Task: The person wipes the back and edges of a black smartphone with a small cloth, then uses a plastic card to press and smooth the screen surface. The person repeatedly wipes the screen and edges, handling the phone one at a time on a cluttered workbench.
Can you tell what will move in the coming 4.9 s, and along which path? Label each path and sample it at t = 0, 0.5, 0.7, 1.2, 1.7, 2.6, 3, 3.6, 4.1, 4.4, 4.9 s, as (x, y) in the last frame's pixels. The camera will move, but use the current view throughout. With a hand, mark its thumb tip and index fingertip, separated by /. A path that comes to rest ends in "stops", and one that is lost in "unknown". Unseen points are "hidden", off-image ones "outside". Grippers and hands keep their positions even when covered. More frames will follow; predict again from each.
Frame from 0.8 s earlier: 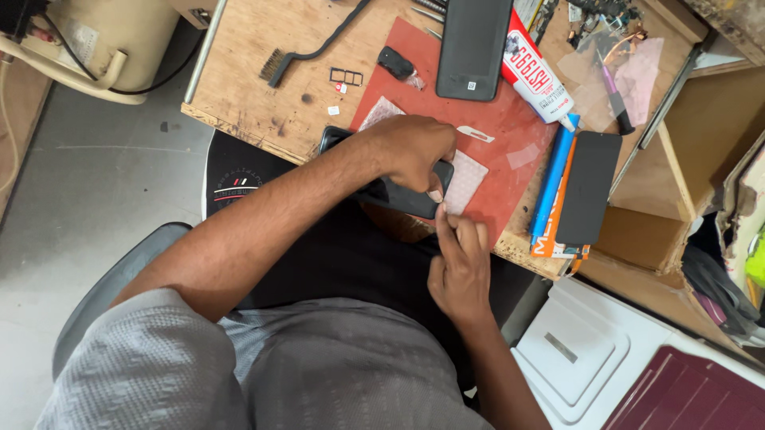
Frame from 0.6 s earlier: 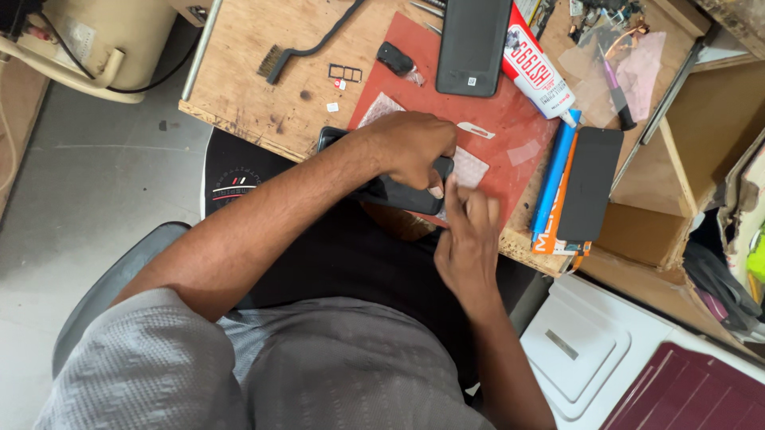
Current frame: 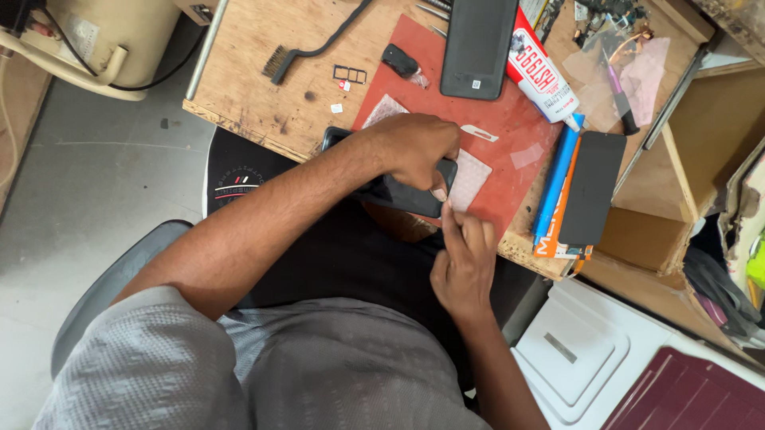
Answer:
left hand: (435, 194)/(445, 153) (436, 196)/(445, 153) (435, 194)/(444, 154) (436, 199)/(444, 154) (435, 197)/(444, 157) (434, 203)/(445, 156) (433, 207)/(440, 162) (430, 205)/(426, 173) (433, 203)/(434, 170) (431, 204)/(430, 173) (438, 205)/(442, 163)
right hand: (452, 249)/(447, 196) (453, 240)/(449, 188) (451, 248)/(446, 196) (450, 244)/(449, 191) (455, 220)/(456, 165) (460, 234)/(459, 193) (448, 182)/(454, 184) (447, 173)/(453, 181) (468, 170)/(462, 163) (461, 193)/(459, 160) (466, 196)/(467, 189)

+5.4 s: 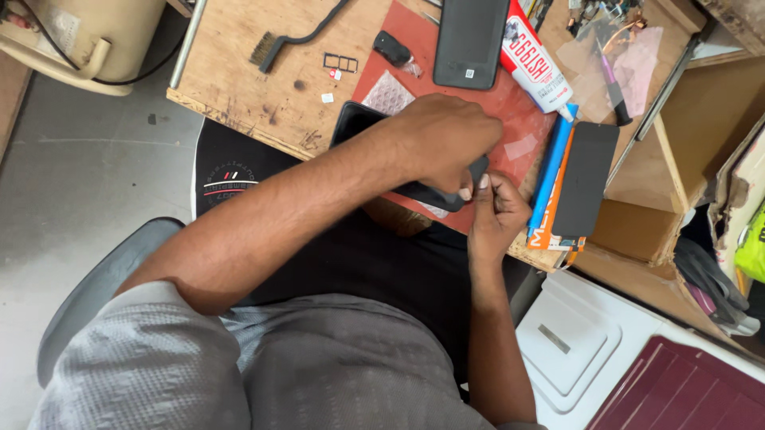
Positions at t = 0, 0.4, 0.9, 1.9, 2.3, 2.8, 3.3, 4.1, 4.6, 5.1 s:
black smartphone with glossy screen: (409, 156) (410, 140) (411, 140) (409, 156) stops
left hand: (460, 185)/(473, 149) (463, 170)/(472, 151) (416, 186)/(459, 131) (353, 33)/(364, 30) (372, 49)/(372, 37) (391, 50)/(377, 54) (385, 46)/(371, 46) (379, 57)/(375, 56) (390, 51)/(396, 11) (318, 294)/(388, 231)
right hand: (481, 175)/(472, 180) (504, 180)/(501, 174) (499, 181)/(493, 183) (411, 87)/(418, 71) (397, 61)/(399, 50) (402, 56)/(403, 53) (440, 43)/(437, 59) (498, 131)/(497, 146) (519, 174)/(504, 190) (412, 372)/(388, 386)

